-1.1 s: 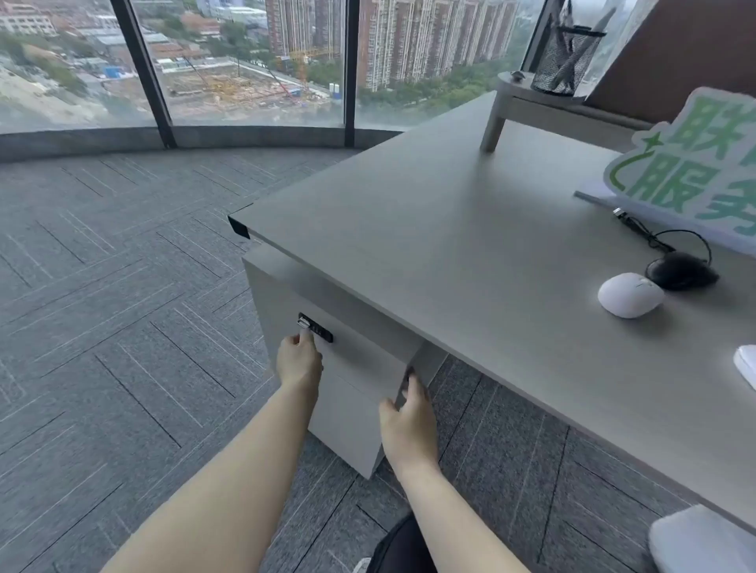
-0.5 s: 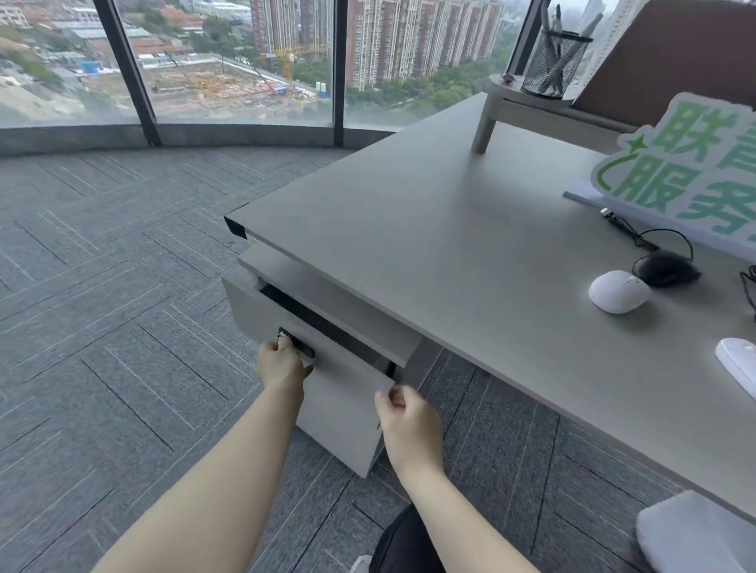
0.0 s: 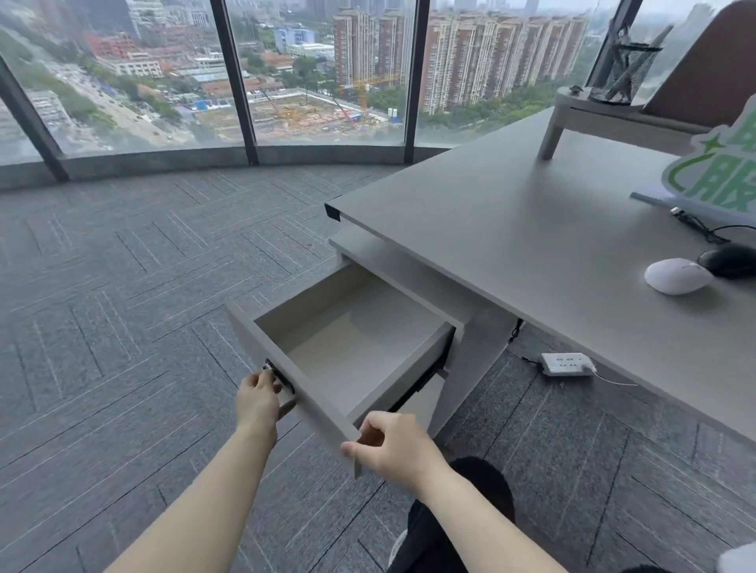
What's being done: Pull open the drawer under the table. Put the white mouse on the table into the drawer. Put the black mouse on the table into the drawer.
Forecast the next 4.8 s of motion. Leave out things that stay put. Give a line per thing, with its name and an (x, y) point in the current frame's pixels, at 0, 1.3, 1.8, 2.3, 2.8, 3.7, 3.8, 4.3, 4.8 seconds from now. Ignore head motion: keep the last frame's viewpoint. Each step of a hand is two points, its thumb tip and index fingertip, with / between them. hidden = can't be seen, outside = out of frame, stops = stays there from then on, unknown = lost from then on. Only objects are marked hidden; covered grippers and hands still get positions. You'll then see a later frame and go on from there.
grey desk drawer: (343, 348) (410, 302) stops
rounded white mouse: (677, 276) (677, 276) (693, 279) (412, 263) (328, 337) (335, 332) stops
slim white mouse: outside outside outside (507, 281) (368, 341) (383, 348) stops
black wired mouse: (730, 261) (730, 261) (730, 261) (730, 261) (730, 261) (730, 261) (730, 261) outside (689, 200)
left hand: (270, 373)/(278, 374) (685, 293)/(669, 261) (694, 289)/(689, 269) (426, 277)/(404, 259) (329, 333)/(319, 334) (631, 261)/(618, 242) (700, 280)/(676, 246) outside/(753, 249) (706, 209)/(670, 180)
right hand: (340, 447)/(363, 451) outside outside (501, 294)/(515, 268) (374, 349)/(377, 329) (712, 263)/(724, 248) outside outside outside

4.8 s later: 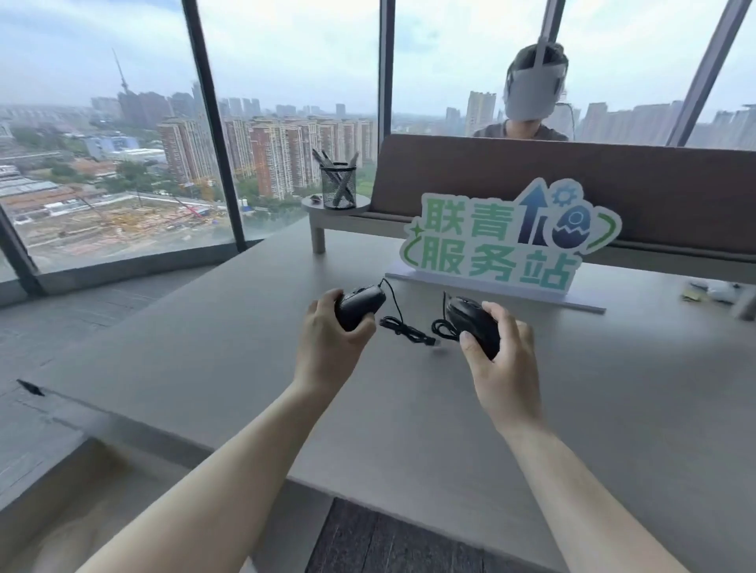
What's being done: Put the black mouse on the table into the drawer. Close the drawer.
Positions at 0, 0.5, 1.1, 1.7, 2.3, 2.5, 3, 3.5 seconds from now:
grey desk drawer: (89, 514) (89, 514) (89, 514) (89, 514) outside outside (98, 522) (137, 484)
black wired mouse: (358, 307) outside outside outside outside outside outside hidden
black wired mouse: (474, 325) outside outside outside outside outside outside hidden
left hand: (369, 314)/(345, 290) outside outside outside outside outside (65, 554)/(55, 521) (139, 499)/(126, 462)
right hand: (465, 336)/(482, 305) (20, 477)/(54, 412) outside outside outside outside outside/(213, 508) (205, 504)/(244, 471)

